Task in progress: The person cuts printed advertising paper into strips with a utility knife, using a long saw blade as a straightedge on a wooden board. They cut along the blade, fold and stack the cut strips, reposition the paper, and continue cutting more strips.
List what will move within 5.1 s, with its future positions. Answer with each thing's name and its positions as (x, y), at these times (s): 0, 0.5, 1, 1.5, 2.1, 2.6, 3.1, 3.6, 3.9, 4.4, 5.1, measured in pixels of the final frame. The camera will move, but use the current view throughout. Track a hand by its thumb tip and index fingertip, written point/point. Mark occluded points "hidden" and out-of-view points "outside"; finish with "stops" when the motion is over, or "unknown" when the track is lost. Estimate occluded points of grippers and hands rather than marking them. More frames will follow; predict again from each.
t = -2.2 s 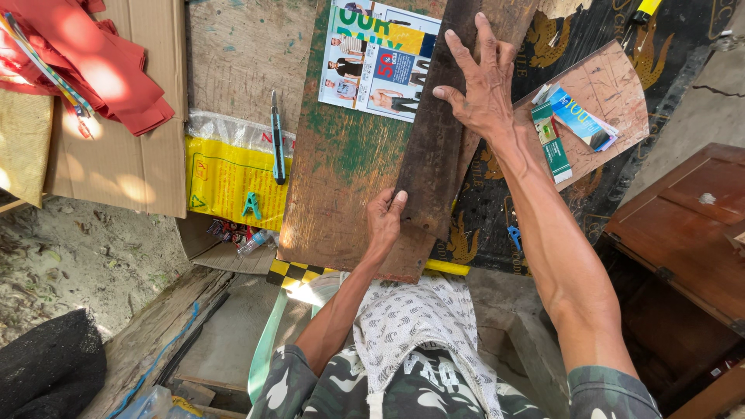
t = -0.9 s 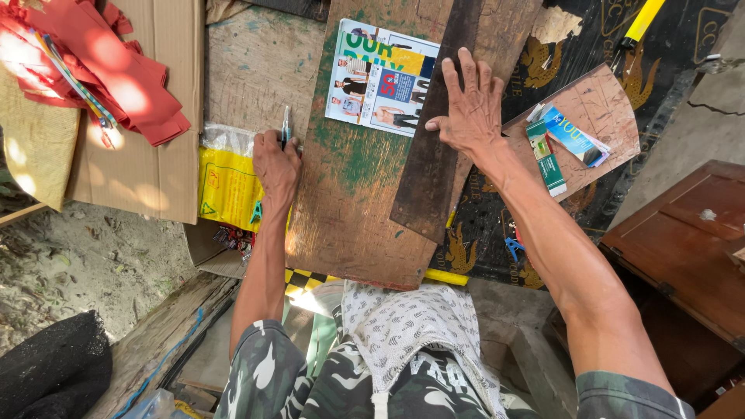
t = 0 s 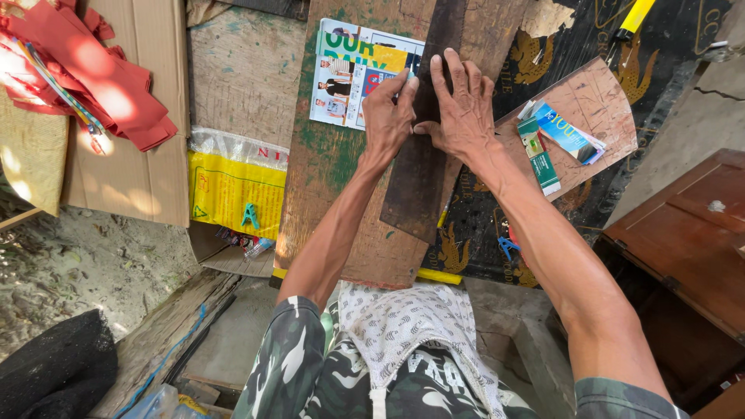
light blue utility knife: (410, 74) (416, 72) (417, 72) (417, 72) (408, 106) (394, 165) (413, 81) (417, 70) (417, 69) (418, 72) (394, 160)
left hand: (415, 81)/(411, 67) (416, 67)/(415, 70) (416, 69)/(416, 75) (418, 69)/(415, 80) (405, 111)/(402, 119) (393, 168)/(393, 172) (410, 90)/(408, 89) (417, 70)/(415, 75) (417, 70)/(414, 74) (416, 75)/(415, 78) (392, 166)/(393, 166)
right hand: (418, 134)/(437, 58) (417, 140)/(432, 58) (418, 139)/(430, 60) (420, 136)/(430, 58) (423, 136)/(419, 59) (420, 134)/(417, 58) (419, 137)/(432, 53) stops

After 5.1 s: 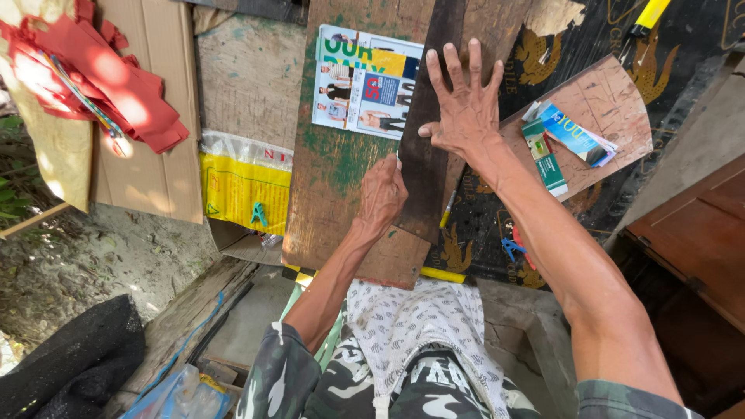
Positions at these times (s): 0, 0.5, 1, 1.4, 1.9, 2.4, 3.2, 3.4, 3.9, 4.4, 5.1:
light blue utility knife: (397, 161) (403, 121) (417, 73) (417, 72) (418, 73) (416, 80) (401, 151) (396, 165) (321, 50) (315, 31) (416, 75)
left hand: (395, 167)/(396, 167) (402, 128)/(401, 121) (417, 73)/(416, 77) (417, 75)/(415, 76) (419, 75)/(418, 79) (416, 88)/(415, 87) (402, 154)/(401, 150) (396, 169)/(397, 168) (342, 70)/(324, 54) (342, 47)/(329, 34) (415, 79)/(416, 80)
right hand: (419, 139)/(430, 55) (417, 136)/(431, 52) (424, 141)/(431, 55) (424, 138)/(431, 54) (427, 136)/(431, 54) (434, 134)/(431, 54) (423, 136)/(431, 53) stops

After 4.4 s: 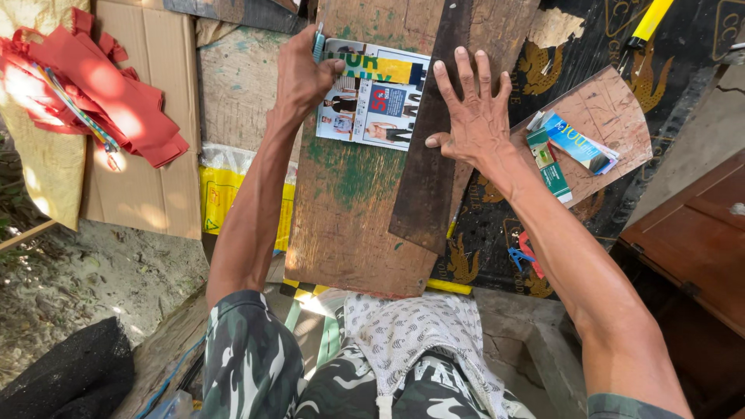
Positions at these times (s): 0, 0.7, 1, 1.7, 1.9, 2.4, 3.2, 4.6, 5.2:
light blue utility knife: (319, 44) (422, 86) (421, 84) (422, 84) (421, 88) (408, 145) (327, 43) (407, 190) (406, 187)
printed clothing advertisement paper: (372, 100) (369, 99) (369, 99) (369, 99) (369, 99) (369, 99) (371, 101) (359, 89) (359, 89)
left hand: (346, 60)/(333, 47) (420, 90)/(419, 92) (421, 82)/(418, 73) (423, 80)/(420, 91) (421, 85)/(418, 96) (406, 142)/(407, 140) (337, 67)/(326, 35) (424, 195)/(415, 186) (420, 188)/(411, 172)
right hand: (425, 148)/(437, 66) (427, 148)/(436, 66) (425, 149)/(434, 67) (426, 149)/(433, 67) (425, 150)/(433, 66) (426, 145)/(434, 65) (425, 146)/(436, 64) (443, 203)/(465, 182) (447, 215)/(461, 207)

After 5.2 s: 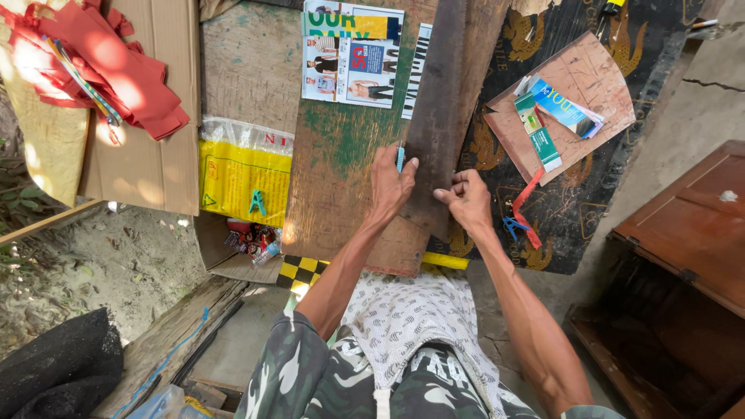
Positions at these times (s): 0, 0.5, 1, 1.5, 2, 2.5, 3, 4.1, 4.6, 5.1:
dark rusty saw blade: (439, 105) (324, 122) (238, 140) (230, 127) stops
light blue utility knife: (400, 158) (298, 171) (235, 188) (244, 144) (243, 143) (241, 141) (238, 147) stops
green and yellow lettered strip: (353, 23) (353, 23) (351, 23) (420, 20) (434, 74) (430, 74) (463, 100) (443, 107) (449, 101) (449, 101)
white paper strip with black trouser prints: (417, 71) (417, 71) (417, 71) (417, 71) (417, 71) (417, 71) (427, 71) (152, 114) (158, 111) (158, 111)
left hand: (414, 160)/(405, 146) (325, 167)/(322, 160) (254, 181)/(242, 178) (255, 148)/(243, 143) (253, 147)/(242, 144) (251, 146)/(239, 142) (430, 63)/(435, 26) (139, 117)/(78, 93) (332, 35)/(301, 5) (326, 41)/(312, 26)
right hand: (441, 193)/(456, 184) (399, 194)/(399, 186) (387, 43)/(379, 18) (429, 59)/(435, 62) (441, 105)/(447, 98) (439, 104)/(446, 99) (461, 133)/(470, 126) (453, 135)/(457, 125) (459, 143)/(472, 119) (392, 139)/(380, 100)

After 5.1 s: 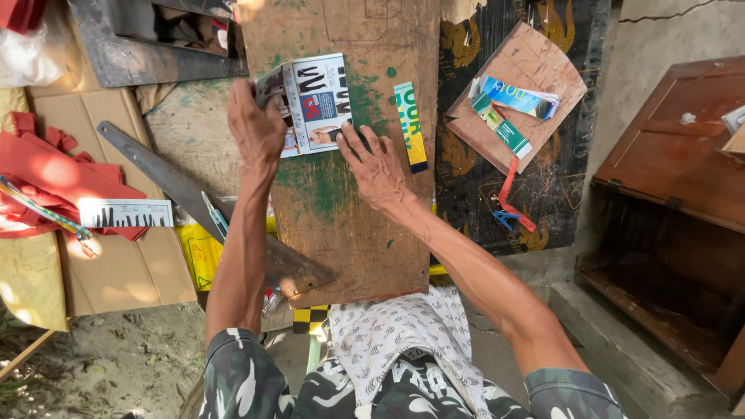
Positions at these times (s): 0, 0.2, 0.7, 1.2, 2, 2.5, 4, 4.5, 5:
printed clothing advertisement paper: (307, 107) (299, 107) (331, 137) (348, 138) (331, 115) stops
green and yellow lettered strip: (410, 127) (410, 127) (410, 127) (410, 127) (410, 127) (410, 123) (293, 120) stops
left hand: (273, 96)/(255, 89) (269, 105)/(255, 101) (316, 168)/(302, 160) (317, 149)/(315, 137) (296, 134)/(292, 133) (327, 131)/(310, 115) (303, 146)/(302, 145) (302, 149)/(299, 147) (300, 158)/(296, 159)
right hand: (364, 168)/(341, 136) (370, 162)/(359, 137) (377, 155)/(375, 138) (366, 138)/(367, 132) (411, 152)/(430, 131) (421, 148)/(431, 138) (315, 123)/(299, 88) (308, 131)/(292, 84) (309, 135)/(294, 85)

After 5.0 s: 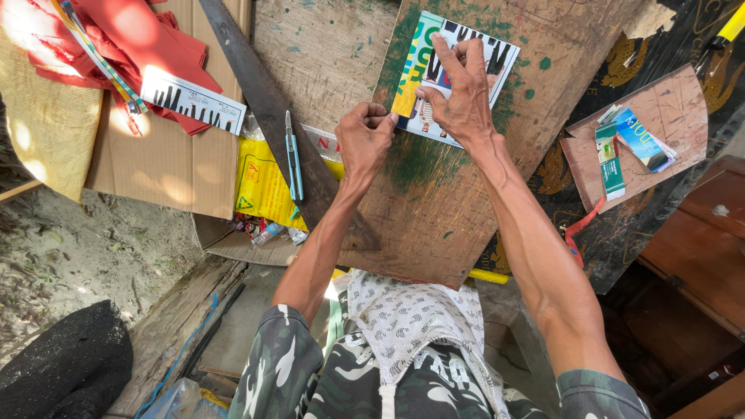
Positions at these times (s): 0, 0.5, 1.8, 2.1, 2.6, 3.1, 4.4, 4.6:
dark rusty saw blade: (277, 122) (277, 122) (277, 122) (277, 122) (283, 128) (274, 139) (437, 132) (436, 131)
light blue utility knife: (293, 158) (293, 158) (293, 158) (300, 144) (281, 199) (267, 212) (374, 207) (374, 206)
left hand: (393, 114)/(386, 112) (395, 114)/(386, 112) (373, 116)/(361, 121) (310, 152)/(291, 147) (306, 190)/(290, 190) (292, 202)/(287, 204) (392, 199)/(390, 203) (390, 196)/(389, 202)
right hand: (414, 94)/(433, 33) (412, 95)/(432, 34) (408, 106)/(433, 34) (413, 106)/(435, 36) (411, 107)/(434, 35) (444, 84)/(464, 44) (438, 94)/(456, 38) (440, 98)/(455, 41)

